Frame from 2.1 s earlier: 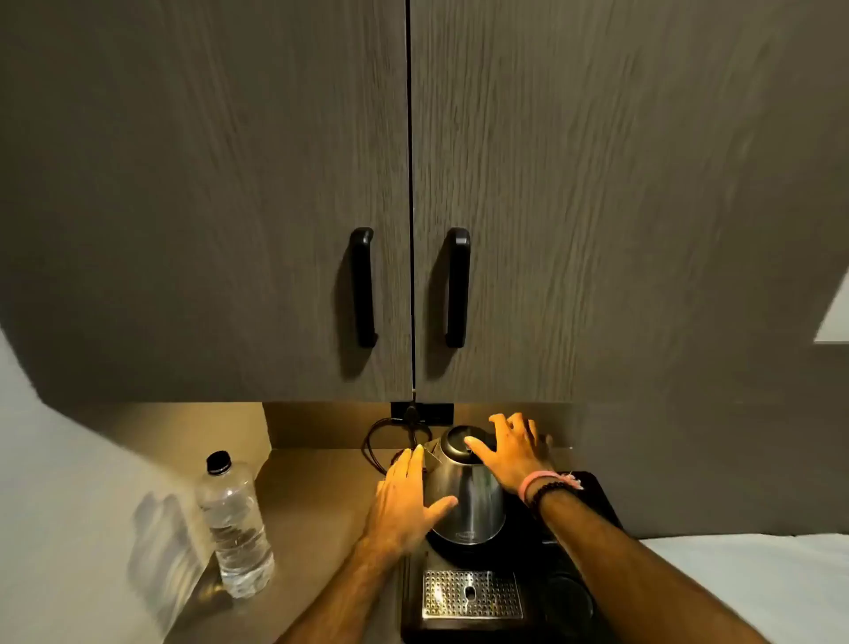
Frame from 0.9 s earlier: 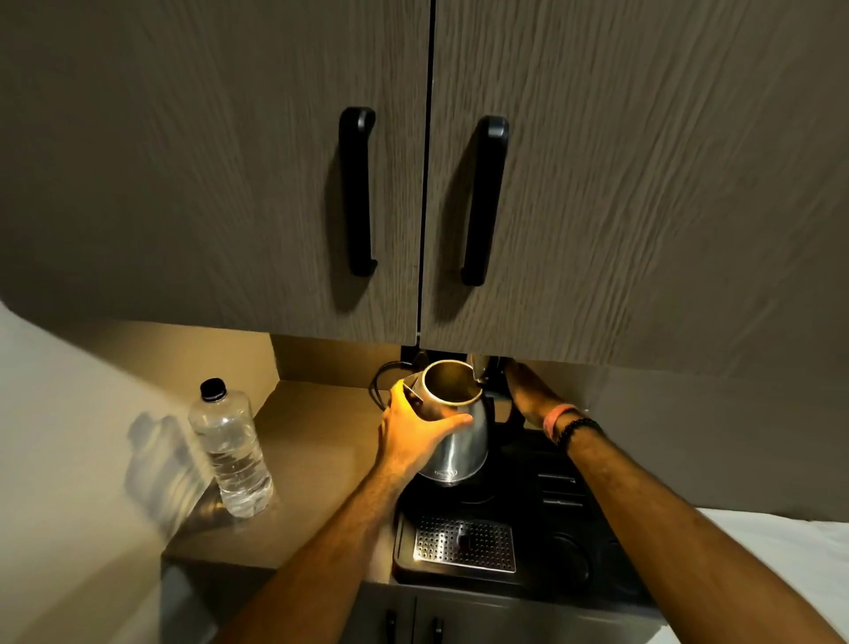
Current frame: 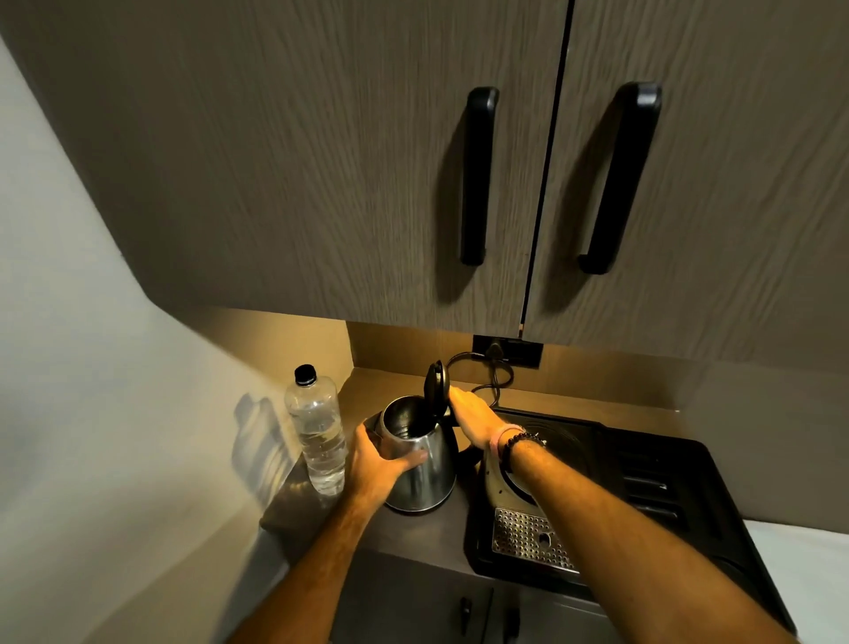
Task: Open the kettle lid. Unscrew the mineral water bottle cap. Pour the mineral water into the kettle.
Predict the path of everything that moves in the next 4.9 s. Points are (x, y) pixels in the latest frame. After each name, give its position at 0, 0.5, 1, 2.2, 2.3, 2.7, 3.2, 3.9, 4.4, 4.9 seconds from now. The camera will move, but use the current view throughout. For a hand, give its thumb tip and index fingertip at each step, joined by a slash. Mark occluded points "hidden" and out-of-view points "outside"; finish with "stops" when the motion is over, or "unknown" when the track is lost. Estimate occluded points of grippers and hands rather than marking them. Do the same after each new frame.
clear plastic water bottle: (320, 433) (324, 440) (323, 437) (318, 428) (317, 428) (320, 443) (320, 472) (321, 471) (317, 478) (312, 484)
black bottle cap: (305, 374) (304, 375) (302, 373) (360, 516) stops
left hand: (430, 457)/(368, 422) (315, 370)/(296, 359) (323, 367)/(296, 366) (348, 448)/(279, 440) (348, 419)/(286, 410) (349, 425)/(305, 392) (360, 476)/(351, 422) (357, 480)/(347, 423) (350, 485)/(343, 428) (361, 478)/(343, 421)
right hand: (441, 399)/(442, 409) (435, 397)/(439, 408) (436, 397)/(437, 408) (434, 392)/(433, 409) (434, 390)/(433, 410) (436, 388)/(434, 406) (434, 384)/(431, 402) stops

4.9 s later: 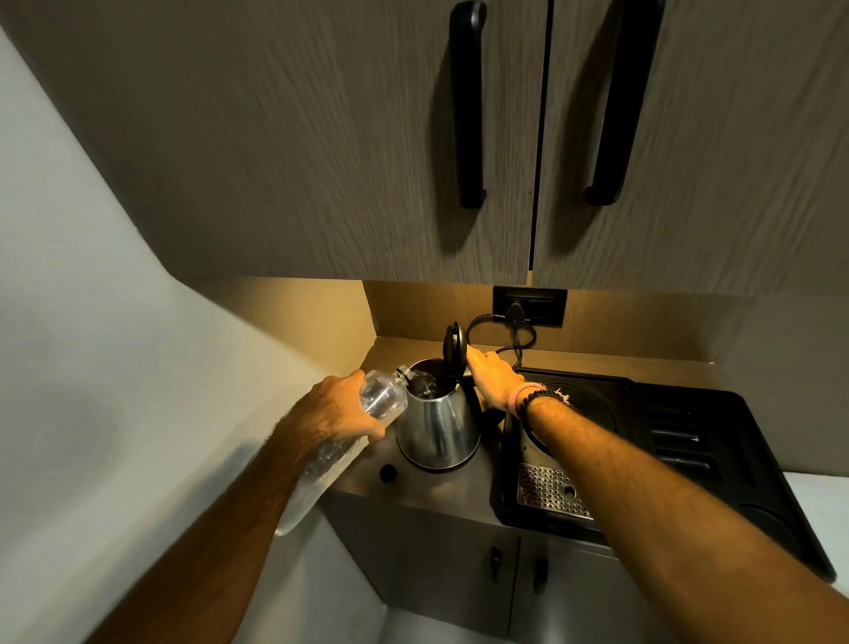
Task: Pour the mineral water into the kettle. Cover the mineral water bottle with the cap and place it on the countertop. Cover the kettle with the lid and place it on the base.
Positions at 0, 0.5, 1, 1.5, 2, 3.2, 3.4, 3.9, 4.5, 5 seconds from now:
stainless steel kettle with hinged lid: (438, 417) (438, 417) (438, 417) (438, 417) (438, 417) (438, 417) (434, 416) (441, 417) (449, 398) (562, 381)
clear plastic water bottle: (336, 441) (339, 409) stops
black bottle cap: (387, 473) (387, 473) (387, 473) (391, 479) (329, 340) (323, 347) stops
left hand: (385, 437)/(365, 385) (368, 394)/(320, 370) (375, 401)/(319, 381) (389, 475)/(390, 470) (338, 341)/(326, 330) (323, 350)/(318, 345) (337, 346)/(328, 334) (441, 407)/(414, 360) (460, 400)/(387, 347) (579, 388)/(508, 329)
right hand: (452, 350)/(451, 358) (454, 349)/(453, 360) (453, 348)/(451, 361) (451, 352)/(453, 360) (455, 351)/(455, 361) (443, 351)/(449, 333) (424, 359)/(438, 334) (466, 389)/(474, 350) (493, 374)/(487, 358) (610, 360)/(605, 343)

